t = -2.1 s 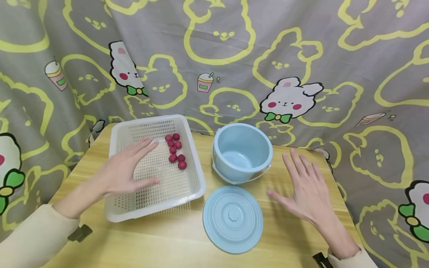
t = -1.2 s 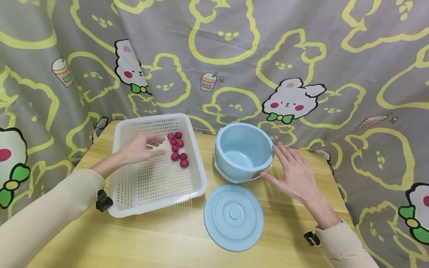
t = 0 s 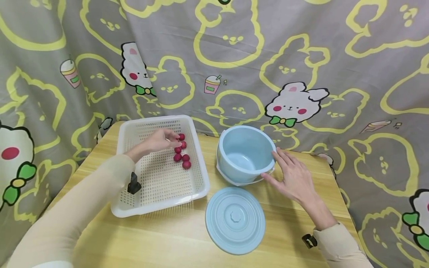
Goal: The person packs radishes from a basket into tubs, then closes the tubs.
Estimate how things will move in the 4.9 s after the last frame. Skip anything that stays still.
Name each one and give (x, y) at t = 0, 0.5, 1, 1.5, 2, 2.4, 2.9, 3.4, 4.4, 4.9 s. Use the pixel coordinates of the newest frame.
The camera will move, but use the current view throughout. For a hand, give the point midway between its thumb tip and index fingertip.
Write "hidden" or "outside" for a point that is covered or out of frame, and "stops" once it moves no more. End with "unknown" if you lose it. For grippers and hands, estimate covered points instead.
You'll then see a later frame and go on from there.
red radish: (178, 158) (178, 158) (178, 158) (177, 157) (177, 157) (177, 156) (176, 143) (186, 137) (213, 134) (229, 134)
left hand: (179, 142) (178, 148) (174, 153) (176, 155) (178, 159) (177, 158) (178, 145) (186, 138) (216, 134) (231, 134)

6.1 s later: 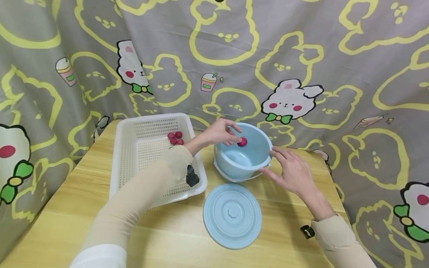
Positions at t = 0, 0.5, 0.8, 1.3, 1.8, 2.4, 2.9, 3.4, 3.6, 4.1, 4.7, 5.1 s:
red radish: (243, 141) (231, 156) stops
left hand: (242, 137) (230, 133) (216, 131) (192, 124) (178, 124) (171, 131) (170, 142) (169, 147) (170, 147) (174, 151) (173, 149) (176, 145)

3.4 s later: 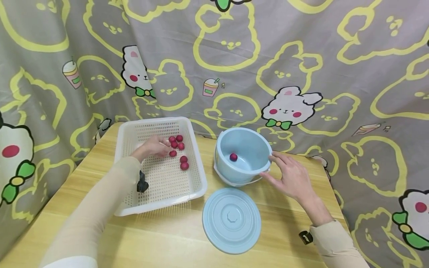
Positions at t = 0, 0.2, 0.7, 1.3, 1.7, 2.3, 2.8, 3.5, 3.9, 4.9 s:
red radish: (173, 153) (173, 153) (173, 154) (174, 152) (177, 148) (185, 139) (198, 135) (219, 136) (228, 138) (236, 141)
left hand: (171, 150) (171, 150) (175, 154) (174, 152) (177, 148) (185, 140) (198, 135) (221, 135) (230, 137) (237, 141)

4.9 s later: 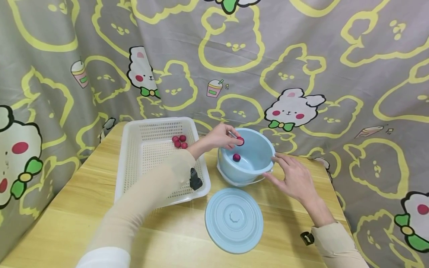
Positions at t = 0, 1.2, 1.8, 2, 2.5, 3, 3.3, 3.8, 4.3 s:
left hand: (241, 141) (225, 139) (203, 136) (197, 135) (188, 141) (186, 148) (184, 151) (184, 155) (188, 157)

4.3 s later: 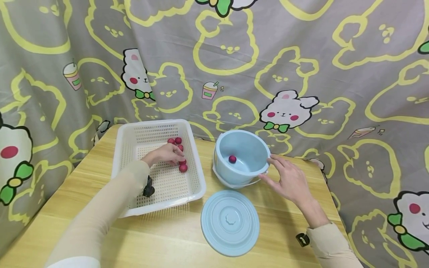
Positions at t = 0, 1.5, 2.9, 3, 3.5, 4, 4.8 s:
red radish: (182, 162) (181, 154) (197, 139) (200, 139) (212, 136) (226, 137) (238, 140)
left hand: (183, 159) (182, 153) (199, 138) (201, 138) (213, 134) (228, 135) (241, 139)

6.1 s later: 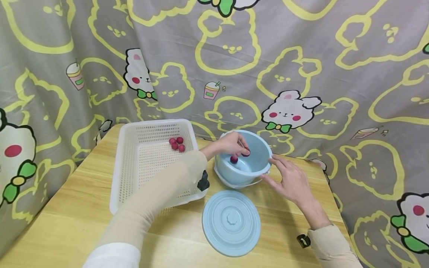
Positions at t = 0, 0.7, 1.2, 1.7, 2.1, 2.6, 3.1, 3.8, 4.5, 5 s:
red radish: (246, 153) (237, 158) (230, 163) stops
left hand: (249, 152) (246, 146) (233, 139) (214, 134) (195, 136) (186, 145) (185, 156) (185, 164) (186, 167) (185, 168)

